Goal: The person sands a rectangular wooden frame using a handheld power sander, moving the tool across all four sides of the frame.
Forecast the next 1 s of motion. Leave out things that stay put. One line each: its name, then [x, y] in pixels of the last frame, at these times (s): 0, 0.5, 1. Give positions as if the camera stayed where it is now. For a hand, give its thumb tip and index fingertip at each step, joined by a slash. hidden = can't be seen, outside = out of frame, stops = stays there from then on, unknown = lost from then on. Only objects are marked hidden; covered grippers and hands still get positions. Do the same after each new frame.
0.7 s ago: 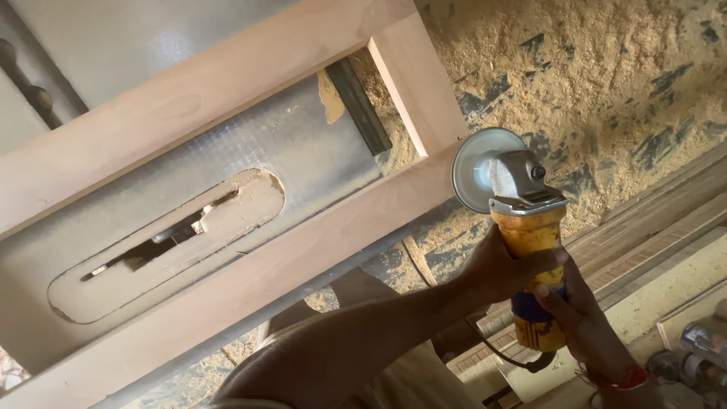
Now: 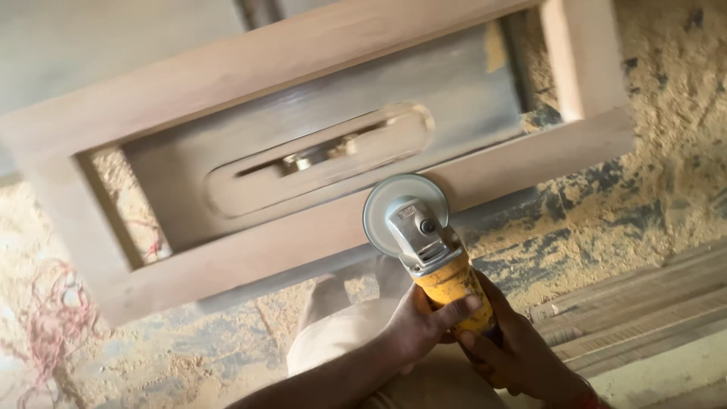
yellow angle grinder with sanding disc: [437, 264] [275, 280] [175, 308]
left hand: [474, 299]/[468, 282] [293, 308]/[311, 283] [206, 333]/[237, 305]
right hand: [462, 333]/[468, 268] [311, 343]/[307, 271] [222, 367]/[224, 290]

